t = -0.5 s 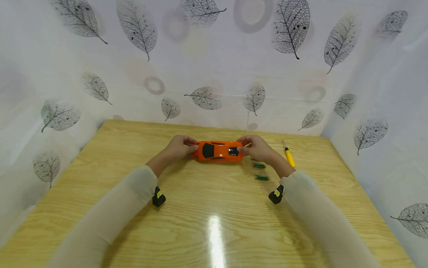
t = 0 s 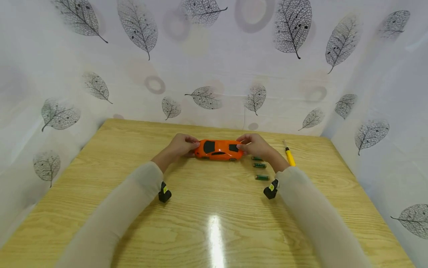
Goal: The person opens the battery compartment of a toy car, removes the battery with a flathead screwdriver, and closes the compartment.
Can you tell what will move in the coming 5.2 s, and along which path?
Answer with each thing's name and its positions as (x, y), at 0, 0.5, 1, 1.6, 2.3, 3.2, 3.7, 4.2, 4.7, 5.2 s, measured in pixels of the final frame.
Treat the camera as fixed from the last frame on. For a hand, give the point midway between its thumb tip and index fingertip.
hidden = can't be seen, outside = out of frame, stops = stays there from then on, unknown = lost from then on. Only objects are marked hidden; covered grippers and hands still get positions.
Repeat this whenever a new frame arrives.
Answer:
orange toy car: (219, 150) (218, 151) (219, 151) (220, 151) (219, 154) (218, 156) (218, 156) (217, 157) (217, 159) (220, 161)
left hand: (199, 144) (199, 144) (198, 144) (201, 149) (200, 144) (199, 142) (201, 145) (204, 147) (207, 147) (213, 148)
right hand: (237, 144) (236, 144) (237, 143) (237, 145) (236, 158) (239, 160) (233, 148) (226, 153) (224, 157) (227, 160)

